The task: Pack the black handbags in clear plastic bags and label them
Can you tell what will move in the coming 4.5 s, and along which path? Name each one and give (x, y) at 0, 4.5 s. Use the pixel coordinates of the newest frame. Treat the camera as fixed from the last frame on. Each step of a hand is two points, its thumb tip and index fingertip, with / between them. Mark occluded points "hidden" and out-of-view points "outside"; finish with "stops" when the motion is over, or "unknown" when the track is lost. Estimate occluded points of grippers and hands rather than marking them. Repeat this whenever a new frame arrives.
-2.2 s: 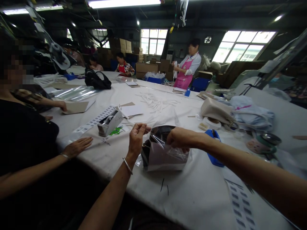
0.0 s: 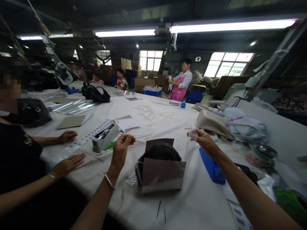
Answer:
black handbag with cardboard panels: (161, 167) (161, 159)
right hand: (189, 134)/(189, 134) (171, 144)/(174, 148)

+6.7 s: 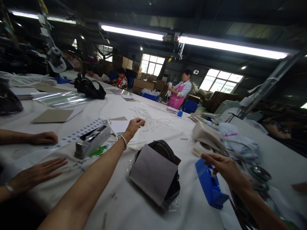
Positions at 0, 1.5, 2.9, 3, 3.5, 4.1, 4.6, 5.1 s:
black handbag with cardboard panels: (155, 173) (156, 174) (160, 211) (160, 213) (159, 222) (159, 222) (159, 222) (155, 215)
clear plastic bag: (161, 165) (155, 193) (167, 199) (167, 200) (157, 219) (157, 216) (157, 211) (154, 207)
left hand: (147, 121)/(145, 123) (133, 203)/(141, 183) (142, 155)/(140, 156) (142, 161)/(140, 161) (137, 174)/(137, 172) (142, 172)/(142, 173) (141, 174)/(142, 175) (137, 166)/(138, 169)
right hand: (203, 155)/(201, 156) (177, 199)/(173, 182) (216, 164)/(212, 159) (220, 162)/(216, 155) (184, 184)/(175, 177) (169, 180)/(173, 184) (165, 183)/(161, 186) (163, 177)/(165, 182)

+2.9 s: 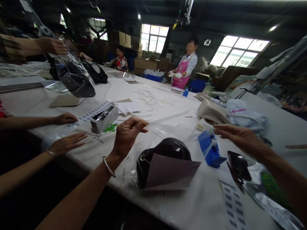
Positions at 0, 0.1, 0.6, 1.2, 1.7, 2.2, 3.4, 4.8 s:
black handbag with cardboard panels: (166, 165) (165, 166) (164, 169) (164, 169) (164, 169) (161, 165) (163, 163) (160, 147)
clear plastic bag: (170, 155) (170, 154) (162, 162) (162, 163) (163, 161) (160, 159) (164, 155) (163, 149)
left hand: (148, 121)/(146, 123) (148, 126)/(146, 127) (144, 134)/(144, 134) (149, 133)/(149, 134) (148, 134)/(148, 136) (144, 129)/(145, 132) (135, 121)/(135, 125) (142, 152)/(139, 158)
right hand: (218, 130)/(214, 127) (221, 127)/(219, 121) (185, 141)/(177, 137) (172, 142)/(176, 145) (169, 146)/(165, 148) (167, 141)/(169, 145) (205, 130)/(201, 129) (188, 148)/(186, 152)

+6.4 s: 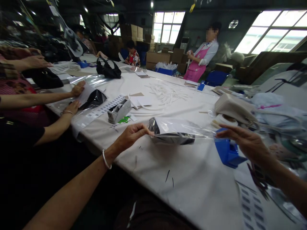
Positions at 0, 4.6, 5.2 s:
left hand: (149, 131)/(152, 135) (129, 119)/(130, 120) (121, 109)/(121, 113)

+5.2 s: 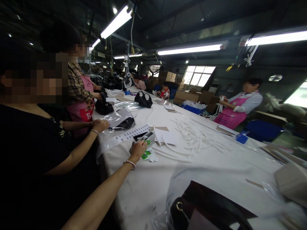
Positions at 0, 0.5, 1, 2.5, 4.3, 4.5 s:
black handbag with cardboard panels: (211, 210) (211, 210) (211, 210) outside outside outside
small green label: (147, 143) (174, 152) (226, 165) hidden hidden (216, 218)
left hand: (148, 142)/(147, 147) (174, 150)/(170, 157) (221, 155)/(219, 171) (231, 185)/(228, 194) (206, 211)/(210, 196) (207, 210)/(211, 198)

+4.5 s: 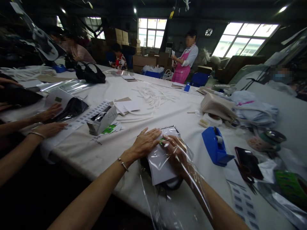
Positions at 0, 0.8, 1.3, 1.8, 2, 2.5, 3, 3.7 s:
left hand: (159, 141)/(162, 133) (164, 155)/(168, 143) (166, 161)/(170, 149) (169, 172)/(172, 153) (168, 179)/(172, 153) (158, 151)/(164, 144) (155, 189)/(152, 193) (150, 189)/(146, 197)
right hand: (166, 147)/(160, 141) (167, 153)/(162, 146) (206, 174)/(199, 163) outside (189, 212)/(179, 201) (161, 165)/(161, 146) (154, 163)/(158, 147) (154, 170)/(158, 149)

